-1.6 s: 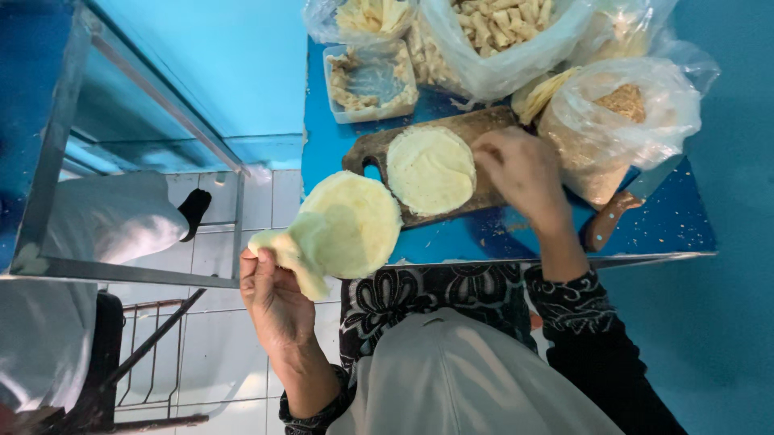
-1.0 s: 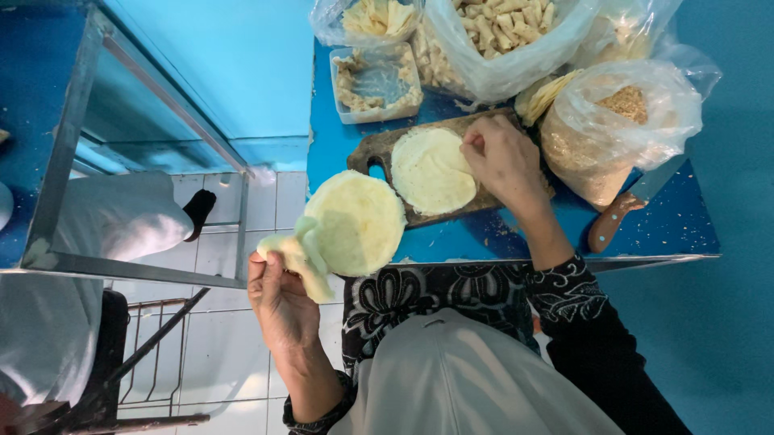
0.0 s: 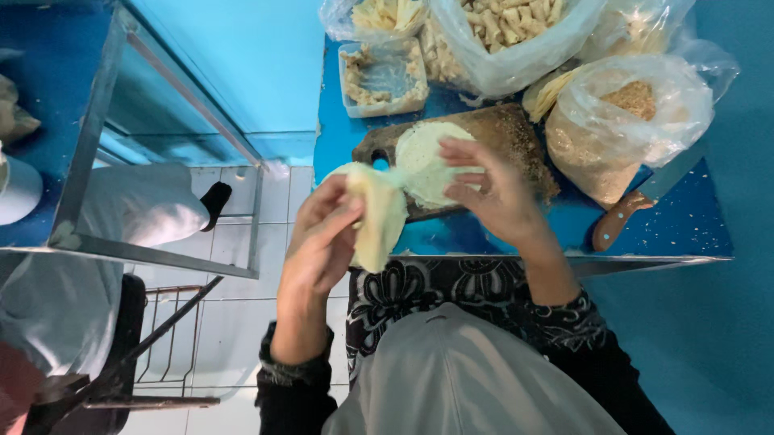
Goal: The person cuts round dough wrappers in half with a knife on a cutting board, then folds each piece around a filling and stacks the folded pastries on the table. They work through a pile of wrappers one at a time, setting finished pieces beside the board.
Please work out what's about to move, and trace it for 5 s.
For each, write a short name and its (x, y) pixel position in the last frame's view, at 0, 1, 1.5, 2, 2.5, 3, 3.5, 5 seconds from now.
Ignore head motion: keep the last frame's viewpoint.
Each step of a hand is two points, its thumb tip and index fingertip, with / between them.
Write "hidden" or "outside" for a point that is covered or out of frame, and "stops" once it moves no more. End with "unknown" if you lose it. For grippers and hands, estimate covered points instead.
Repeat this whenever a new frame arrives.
round pale dough wrapper: (376, 214) (442, 160) stops
small bunch of round dough wrappers: (353, 212) (353, 212) (353, 212) (345, 207) (393, 131) (355, 215) (407, 214) (414, 246)
left hand: (354, 198)/(358, 184) (411, 143)/(408, 128) (276, 197)/(267, 191) (364, 241)/(354, 230) (366, 250)/(360, 236) (308, 238)/(360, 205) (375, 251)/(417, 220) (419, 260)/(404, 240)
right hand: (443, 188)/(443, 142) (457, 141)/(463, 99) (381, 266)/(361, 246) (366, 212)/(370, 208) (439, 102)/(431, 102) (372, 285)/(362, 265) (410, 269)/(417, 239) (445, 253)/(446, 247)

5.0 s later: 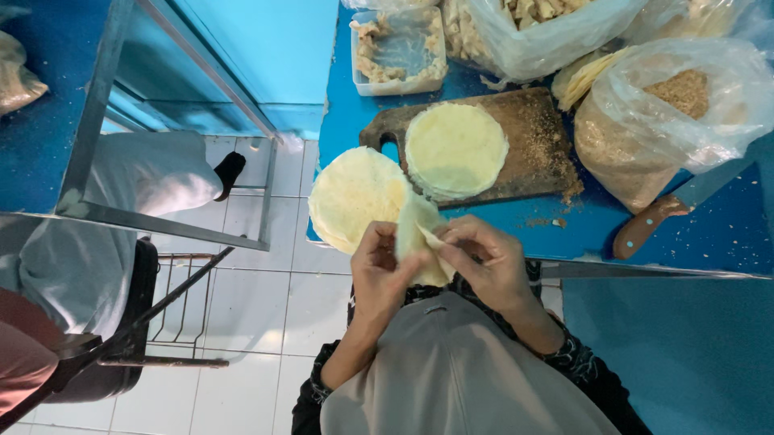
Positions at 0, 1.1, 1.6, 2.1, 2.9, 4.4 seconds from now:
small bunch of round dough wrappers: (418, 239) (314, 254) (298, 250) (301, 250) (313, 249) (410, 207)
round pale dough wrapper: hidden (522, 207) (446, 147) (446, 148) (455, 149) (451, 142)
left hand: (423, 254)/(408, 231) (270, 259)/(272, 232) (269, 252)/(273, 230) (272, 254)/(277, 232) (282, 252)/(289, 226) (407, 232)/(399, 217)
right hand: (452, 247)/(453, 241) (569, 177)/(546, 167) (463, 177)/(446, 163) (478, 194)/(472, 181) (492, 135)/(502, 117) (436, 226)/(434, 216)

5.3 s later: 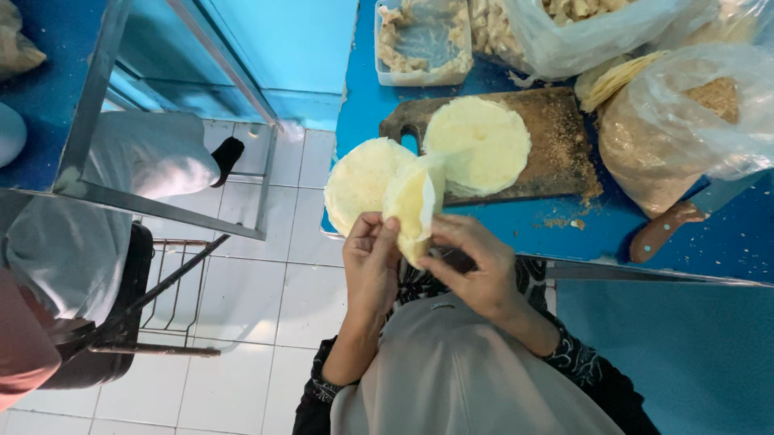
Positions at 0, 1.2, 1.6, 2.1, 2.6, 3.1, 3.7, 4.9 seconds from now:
small bunch of round dough wrappers: (412, 208) (353, 258) (398, 192) (385, 197) stops
round pale dough wrapper: hidden (533, 218) (577, 229) (472, 197) (476, 165) (480, 139) (478, 139) (470, 136)
left hand: (391, 220)/(396, 219) (321, 236)/(313, 215) (377, 184)/(365, 168) (468, 199)/(462, 178) (440, 141)/(448, 139) (447, 184)/(452, 164) (431, 194)/(427, 177) (416, 205)/(445, 185)
right hand: (425, 258)/(433, 224) (606, 194)/(576, 190) (640, 211)/(629, 202) (508, 171)/(505, 162) (499, 169)/(504, 155) (487, 191)/(492, 169) (476, 179)/(483, 173) (471, 168)/(477, 164)

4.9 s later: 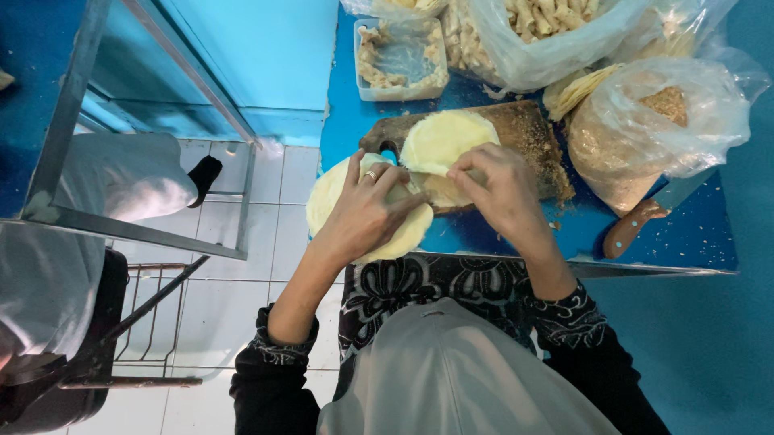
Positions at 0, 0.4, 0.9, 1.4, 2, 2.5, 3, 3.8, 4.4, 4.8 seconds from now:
small bunch of round dough wrappers: (368, 210) (368, 210) (368, 210) (368, 210) (370, 205) (394, 176) (421, 230) (418, 231) (415, 227) (421, 210)
left hand: (400, 216)/(427, 194) (405, 212)/(426, 195) (391, 196)/(409, 173) (398, 196)/(411, 181) (287, 213)/(288, 202) (385, 239)/(379, 209) (415, 239)/(419, 230) (411, 244)/(411, 231) (428, 252)/(424, 232) (397, 223)/(401, 216)
right hand: (451, 178)/(457, 174) (439, 201)/(441, 195) (429, 176)/(437, 165) (427, 177)/(432, 173) (393, 256)/(385, 232) (425, 211)/(423, 202) (442, 229)/(437, 222) (438, 235)/(441, 208) (436, 241)/(439, 211) (476, 204)/(468, 182)

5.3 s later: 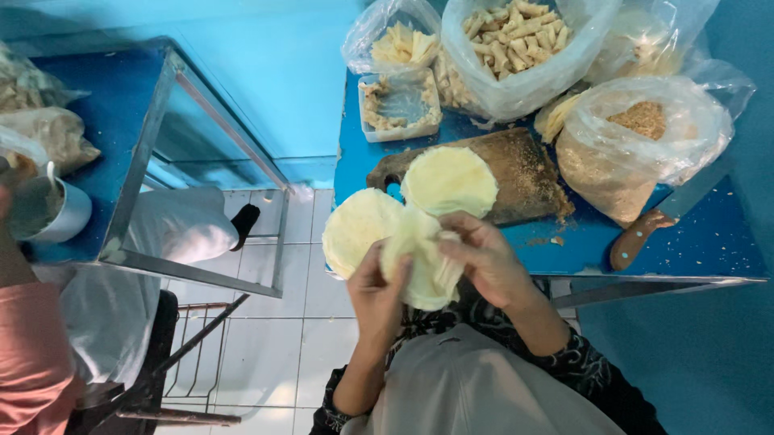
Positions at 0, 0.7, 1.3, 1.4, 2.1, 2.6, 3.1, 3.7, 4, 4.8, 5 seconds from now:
small bunch of round dough wrappers: (418, 256) (347, 266) (314, 279) (315, 281) (322, 278) (388, 245) (418, 246) (433, 255) (432, 262) (439, 268) (432, 273)
round pale dough wrapper: hidden (445, 254) (445, 173) (443, 178) (444, 187) (451, 185) stops
left hand: (406, 256)/(400, 239) (299, 281)/(303, 272) (282, 284)/(288, 275) (283, 284)/(290, 277) (291, 281)/(298, 278) (378, 271)/(372, 246) (413, 260)/(418, 260) (432, 272)/(419, 263) (413, 264)/(390, 248) (407, 271)/(414, 262) (432, 270)/(432, 261)
right hand: (443, 241)/(436, 216) (485, 236)/(457, 226) (463, 198)/(448, 186) (465, 201)/(447, 189) (466, 190)/(458, 186) (404, 285)/(406, 254) (436, 262)/(435, 247) (459, 255)/(457, 248) (464, 249)/(464, 240) (468, 255)/(466, 248) (457, 278)/(455, 271)

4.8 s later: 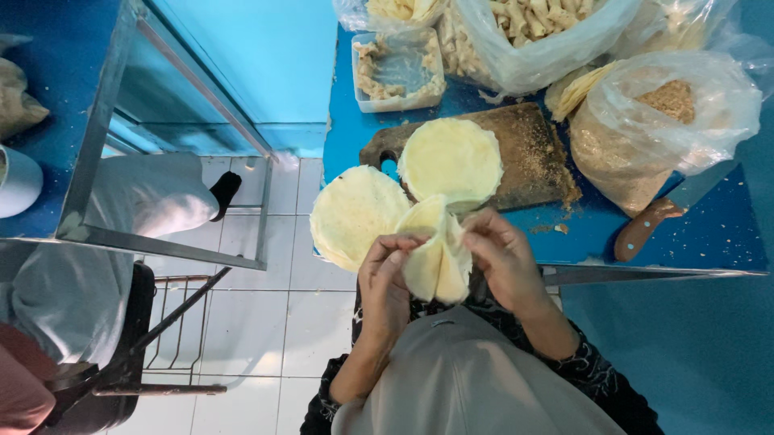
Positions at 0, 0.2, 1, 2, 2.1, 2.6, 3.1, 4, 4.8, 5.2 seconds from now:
small bunch of round dough wrappers: (433, 250) (425, 254) (418, 258) (416, 267) (419, 268) (424, 269) (414, 262) (373, 248) (292, 245) (296, 251)
round pale dough wrapper: hidden hidden hidden hidden hidden hidden hidden (462, 241) (532, 187) (458, 141)
left hand: (400, 256)/(408, 245) (426, 253)/(427, 243) (417, 267)/(417, 256) (369, 273)/(377, 262) (389, 276)/(395, 261) (402, 269)/(389, 253) (414, 267)/(403, 257) (325, 255)/(334, 250) (254, 253)/(266, 228) (262, 254)/(271, 233)
right hand: (465, 238)/(463, 231) (453, 263)/(450, 254) (453, 258)/(448, 237) (463, 248)/(458, 234) (468, 245)/(450, 233) (448, 247)/(452, 233) (455, 234)/(446, 223) (494, 217)/(484, 208) (564, 151)/(549, 147) (469, 172)/(459, 164)

